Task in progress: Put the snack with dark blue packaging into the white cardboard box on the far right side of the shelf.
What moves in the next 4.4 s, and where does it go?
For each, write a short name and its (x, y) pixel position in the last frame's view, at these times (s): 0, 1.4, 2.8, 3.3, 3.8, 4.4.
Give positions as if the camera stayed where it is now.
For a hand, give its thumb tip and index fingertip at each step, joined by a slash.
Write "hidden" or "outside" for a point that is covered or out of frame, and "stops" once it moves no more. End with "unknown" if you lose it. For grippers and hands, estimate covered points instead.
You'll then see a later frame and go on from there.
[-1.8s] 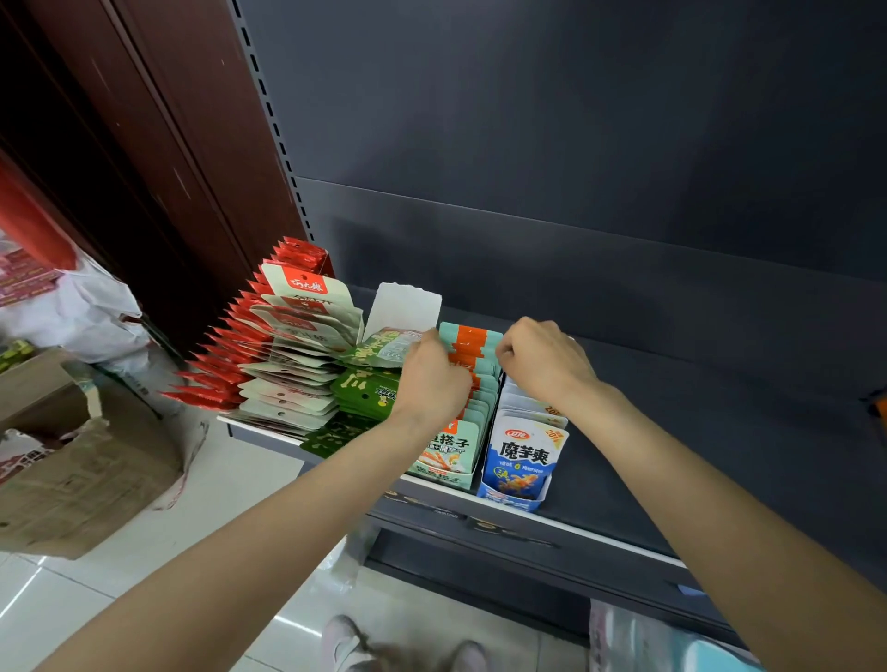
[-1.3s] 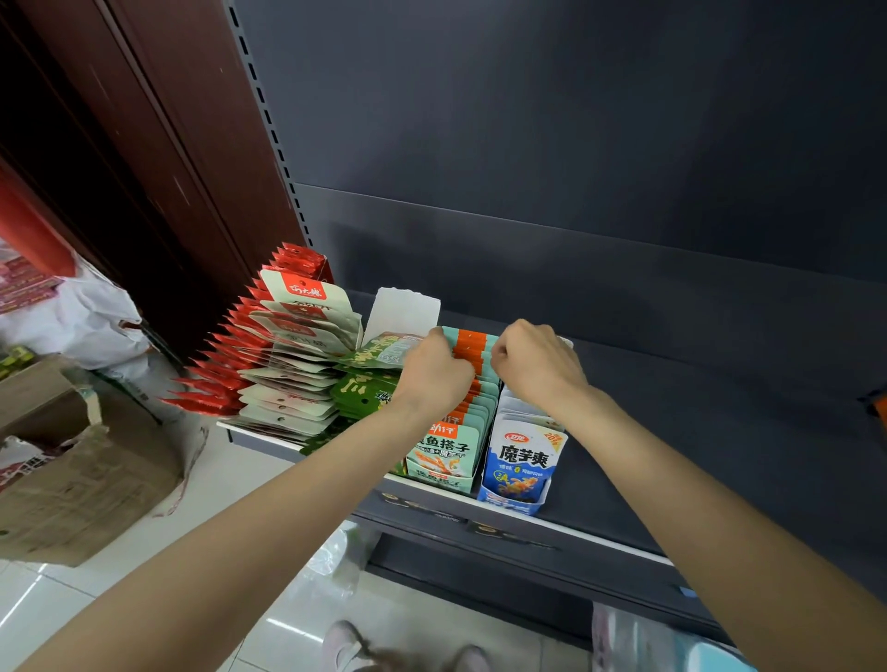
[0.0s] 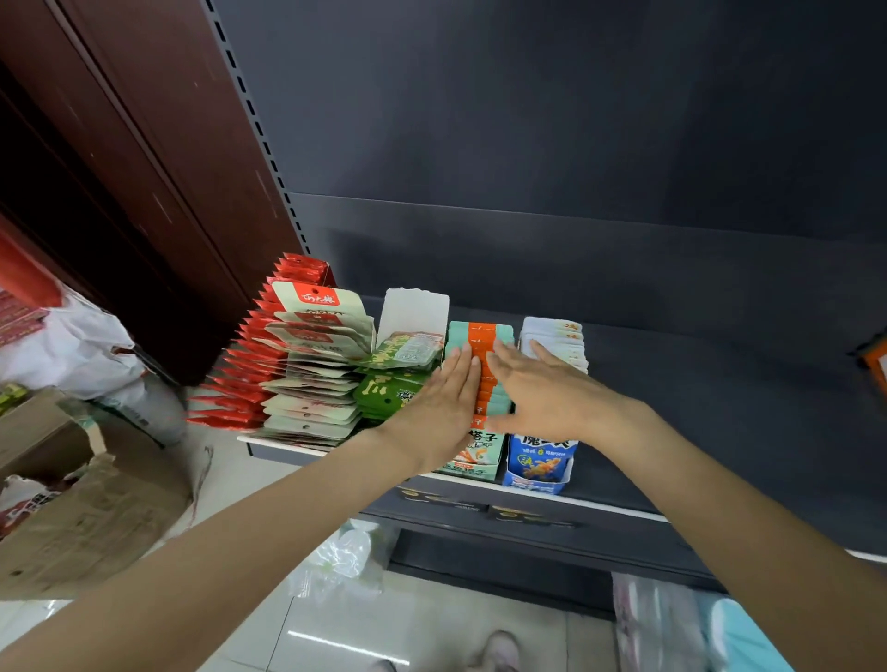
left hand: (473, 425)/(474, 351) (379, 368)/(386, 359) (375, 350)/(410, 318) (398, 419)/(383, 385) (375, 364)/(387, 361) (385, 385)/(397, 368)
right hand: (480, 416)/(485, 342) (418, 342)/(421, 356) (417, 359)/(413, 337) (419, 339)/(422, 334) (419, 335)/(429, 341) (416, 354)/(412, 327)

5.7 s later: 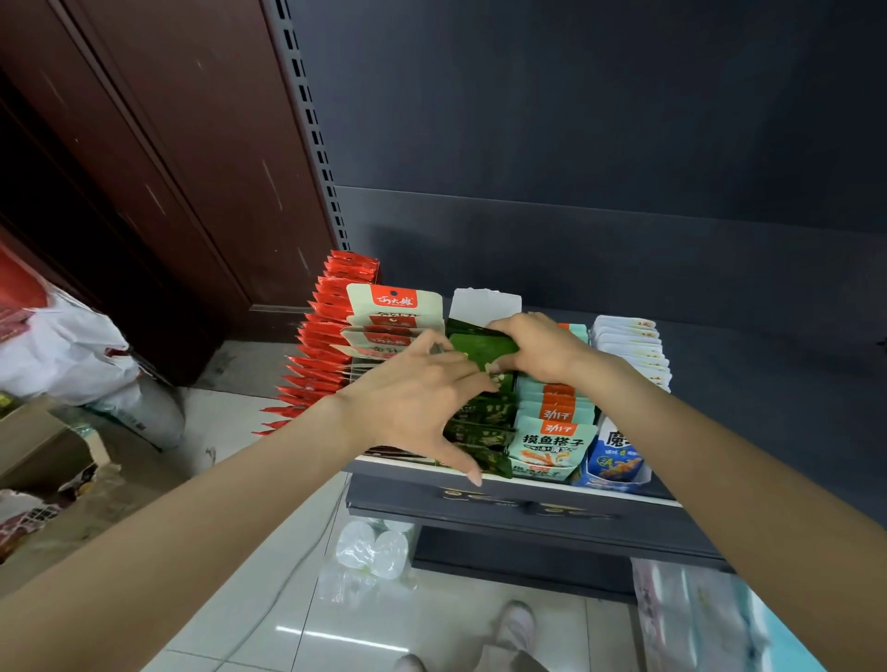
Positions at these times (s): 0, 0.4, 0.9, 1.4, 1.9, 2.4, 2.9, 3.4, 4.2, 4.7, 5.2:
stack of dark green snack packets: (482, 395) (481, 397) (490, 381) (488, 364) (492, 375) (492, 375) (488, 370) (482, 375) (486, 375) (480, 384) (485, 378)
left hand: (487, 470)/(484, 387) (463, 384)/(484, 375) (486, 386)/(490, 331) (523, 390)/(491, 307) (486, 397)/(476, 317) (479, 404)/(475, 314) (487, 378)/(471, 301) (483, 356)/(462, 290) (517, 329)/(498, 285) (474, 318)/(506, 270) (493, 353)/(493, 300)
right hand: (485, 369)/(475, 347) (488, 360)/(486, 361) (534, 316)/(513, 271) (513, 306)/(499, 268) (475, 315)/(474, 328) (506, 302)/(470, 283) (535, 317)/(505, 278) (515, 338)/(507, 288) (516, 349)/(523, 302) (482, 389)/(502, 289) (488, 389)/(507, 289)

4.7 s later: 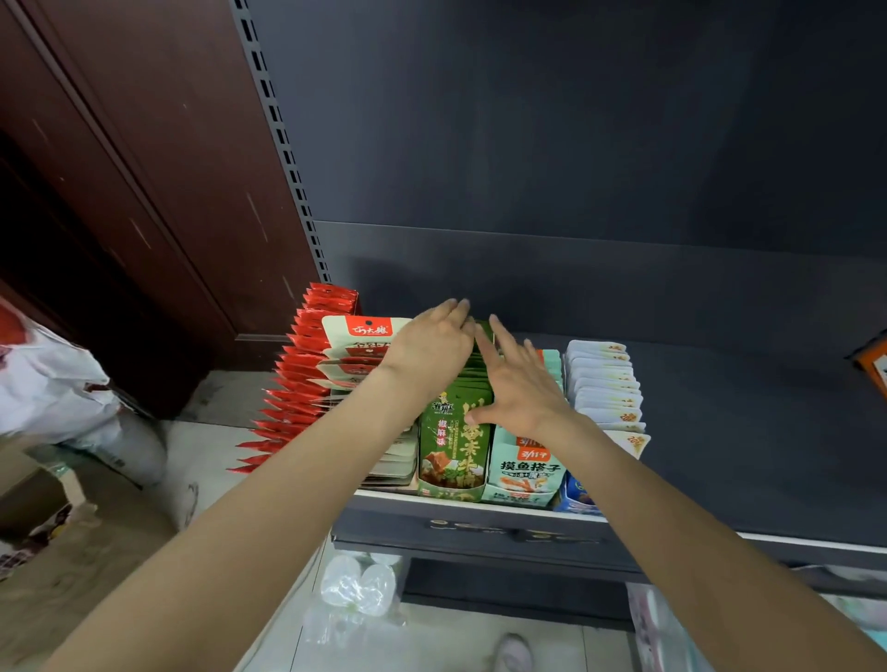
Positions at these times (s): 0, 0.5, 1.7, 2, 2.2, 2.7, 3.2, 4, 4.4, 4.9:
stack of dark green snack packets: (456, 412) (463, 405) (384, 434) stops
stack of cream enoki snack packets with red labels: (366, 394) (366, 394) (373, 411) (377, 412) (381, 413) (377, 412) (375, 410) stops
left hand: (449, 346)/(478, 299) (469, 380)/(468, 328) (324, 368)/(329, 355) (343, 449)/(359, 409) (326, 434)/(338, 421) (332, 376)/(349, 365) (364, 462)/(382, 420) (360, 496)/(380, 432) (341, 423)/(359, 423) (344, 440)/(354, 440)
right hand: (459, 417)/(476, 317) (465, 416)/(481, 317) (386, 375)/(384, 368) (388, 377)/(380, 376) (381, 393)/(376, 365) (364, 365)/(370, 364) (375, 377)/(377, 385) (380, 402)/(381, 372) (382, 389)/(384, 380) (385, 372)/(392, 374)

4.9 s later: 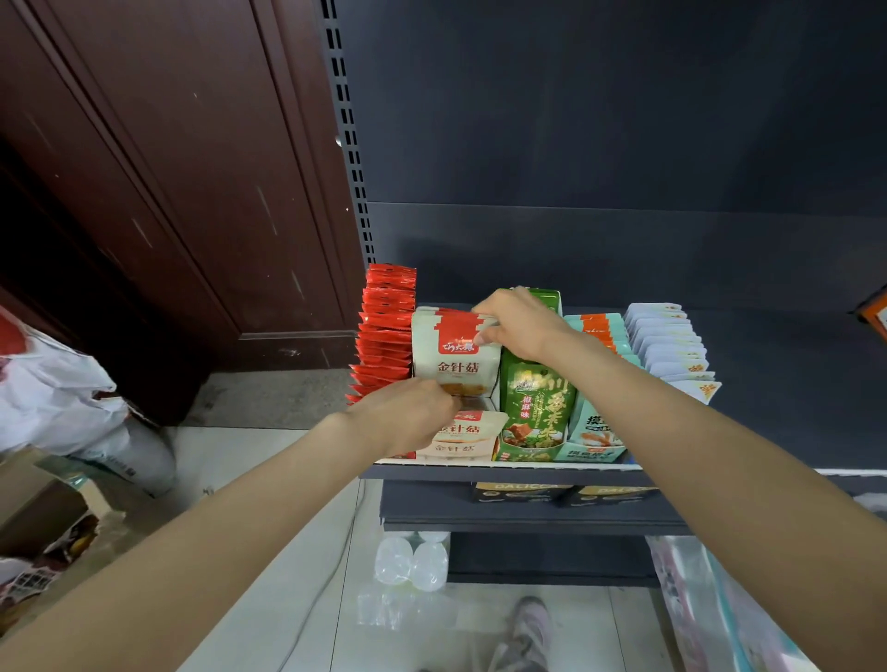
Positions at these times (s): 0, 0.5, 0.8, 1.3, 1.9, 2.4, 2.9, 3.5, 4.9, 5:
left hand: (437, 409)/(442, 409) (435, 392)/(449, 387) (447, 379)/(453, 368) (446, 388)/(447, 352) (439, 389)/(472, 342) (460, 363)/(466, 351) (440, 419)/(445, 391) (442, 425)/(450, 370) (445, 398)/(439, 340) (449, 397)/(444, 337)
right hand: (471, 341)/(480, 342) (464, 356)/(459, 339) (468, 358)/(461, 344) (476, 356)/(468, 307) (465, 411)/(470, 310) (466, 407)/(472, 333) (471, 397)/(467, 365) (468, 413)/(470, 376) (469, 391)/(465, 337) (467, 394)/(463, 339)

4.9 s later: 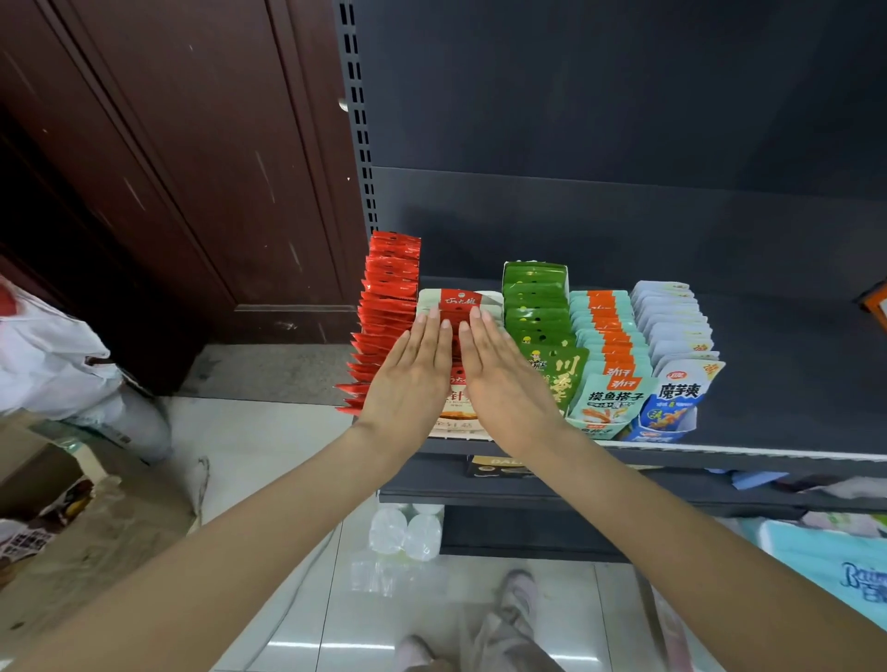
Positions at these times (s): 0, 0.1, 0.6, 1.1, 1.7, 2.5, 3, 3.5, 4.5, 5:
left hand: (448, 369)/(445, 309) (452, 368)/(449, 306) (470, 387)/(449, 294) (472, 382)/(450, 289) (470, 387)/(456, 284) (456, 351)/(450, 274) (452, 341)/(451, 282) (461, 369)/(459, 287) (445, 324)/(449, 268) (480, 338)/(485, 287)
right hand: (473, 362)/(471, 307) (470, 365)/(468, 309) (477, 293)/(469, 290) (482, 299)/(480, 309) (458, 388)/(470, 291) (465, 366)/(468, 294) (465, 354)/(467, 294) (460, 353)/(469, 272) (466, 347)/(465, 288) (490, 335)/(517, 275)

